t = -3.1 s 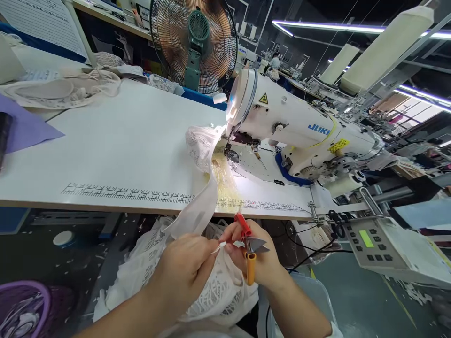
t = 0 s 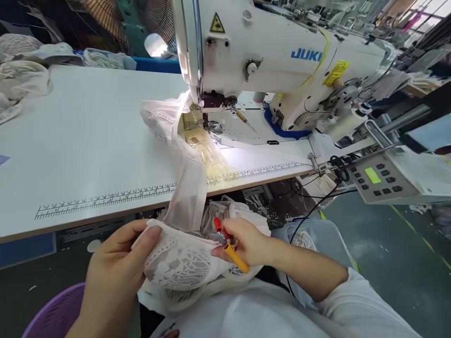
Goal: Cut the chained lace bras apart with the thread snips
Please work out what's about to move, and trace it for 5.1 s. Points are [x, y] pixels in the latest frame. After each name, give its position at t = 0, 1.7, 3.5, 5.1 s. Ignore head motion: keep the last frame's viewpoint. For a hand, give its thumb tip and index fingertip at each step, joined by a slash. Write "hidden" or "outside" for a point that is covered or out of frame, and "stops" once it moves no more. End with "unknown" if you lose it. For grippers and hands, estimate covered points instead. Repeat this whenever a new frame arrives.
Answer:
scissors with red and orange handles: [228, 247] [280, 246] [238, 230] [258, 260]
pale pink lace bra: [187, 263] [210, 276] [198, 260] [154, 316]
left hand: [160, 227]/[156, 227] [165, 243]/[162, 257] [210, 220]/[194, 229] [98, 283]/[83, 278]
right hand: [213, 256]/[226, 245] [268, 254]/[271, 248] [226, 245]/[242, 237] [242, 258]/[251, 259]

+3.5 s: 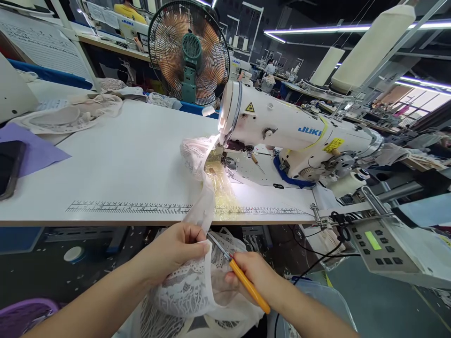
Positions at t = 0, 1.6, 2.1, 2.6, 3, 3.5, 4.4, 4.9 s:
scissors with red and orange handles: [236, 269] [252, 310] [253, 275] [254, 271] [255, 273] [265, 270] [252, 277] [250, 278]
pale pink lace bra: [194, 289] outside [180, 292] [195, 284] [218, 286] [226, 286] stops
left hand: [217, 247]/[200, 253] [107, 284]/[94, 276] unknown
right hand: [221, 282]/[238, 277] [236, 303]/[245, 307] [243, 268]/[250, 274] [244, 269]/[250, 271] [243, 275]/[256, 275] [250, 270]/[257, 271] [242, 299]/[252, 276] [240, 300]/[251, 278]

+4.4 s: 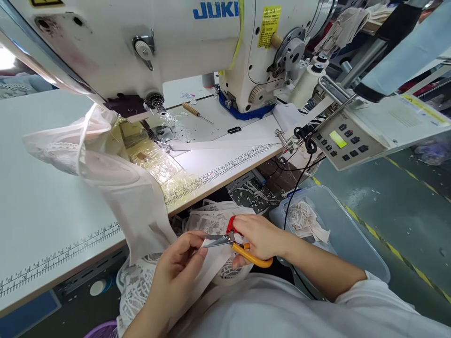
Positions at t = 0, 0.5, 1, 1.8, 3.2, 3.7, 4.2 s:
scissors with red and orange handles: [235, 241] [234, 242] [235, 243] [222, 244] [273, 228] [269, 231] hidden
pale pink lace bra: [201, 277] [201, 277] [201, 274] [199, 283] [187, 317] [185, 332] outside
left hand: [203, 249]/[206, 254] [201, 246]/[202, 253] [199, 246]/[199, 254] [209, 255]/[214, 258] outside outside outside
right hand: [229, 267]/[235, 239] [228, 269]/[236, 240] [228, 262]/[239, 244] [216, 256]/[223, 246] [258, 240]/[259, 231] [256, 244]/[257, 235] unknown

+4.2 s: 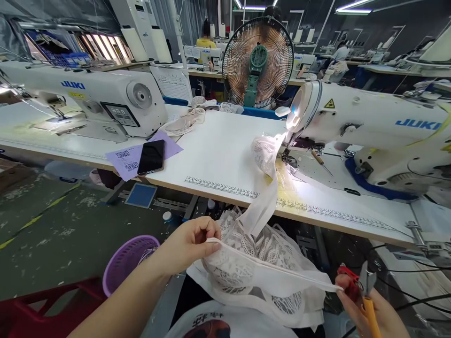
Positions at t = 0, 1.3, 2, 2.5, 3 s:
scissors with red and orange handles: hidden [268, 264] [281, 252] [323, 277] [358, 273]
pale pink lace bra: [257, 280] [240, 261] [247, 252] [242, 250] [269, 262]
left hand: [218, 244]/[206, 242] [240, 226]/[235, 225] [248, 219]/[247, 216] [187, 192]/[196, 203] [205, 198]/[210, 199]

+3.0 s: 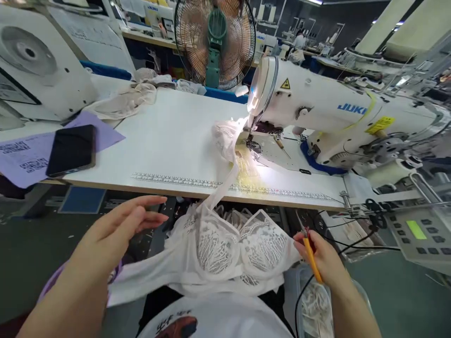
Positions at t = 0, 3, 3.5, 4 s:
scissors with red and orange handles: [308, 246] [221, 251] [224, 229] [200, 241]
pale pink lace bra: [236, 253] [208, 239] [213, 255] [180, 276]
left hand: [146, 204]/[158, 202] [185, 259]/[201, 225] unknown
right hand: [294, 244]/[297, 243] [230, 258]/[234, 248] [236, 229]/[233, 229] [222, 243]/[222, 242]

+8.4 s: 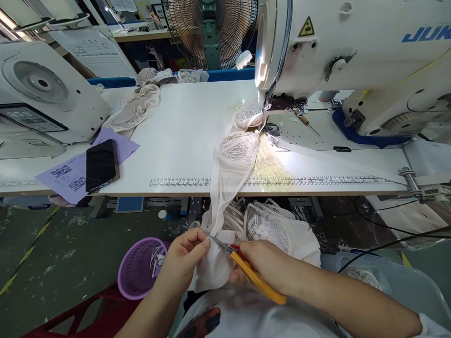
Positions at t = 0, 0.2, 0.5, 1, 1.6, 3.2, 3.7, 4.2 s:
scissors with red and orange handles: [238, 257] [247, 250] [259, 235] [311, 233] [284, 242] [314, 236] [303, 237] [300, 230]
pale pink lace bra: [217, 263] [221, 260] [235, 259] [259, 251] [259, 263] [270, 269] [263, 268] [266, 265]
left hand: [213, 238]/[207, 249] [212, 240]/[209, 251] [228, 241]/[225, 231] [238, 241]/[241, 240] [250, 249]/[246, 258] [266, 231]/[260, 244] [269, 233]/[268, 247] [265, 228]/[258, 249]
right hand: [228, 281]/[246, 273] [235, 269]/[248, 262] [243, 250]/[251, 237] [300, 237]/[304, 232] [284, 249]/[287, 243] [280, 239]/[285, 231] [272, 234]/[280, 229] [271, 227]/[277, 222]

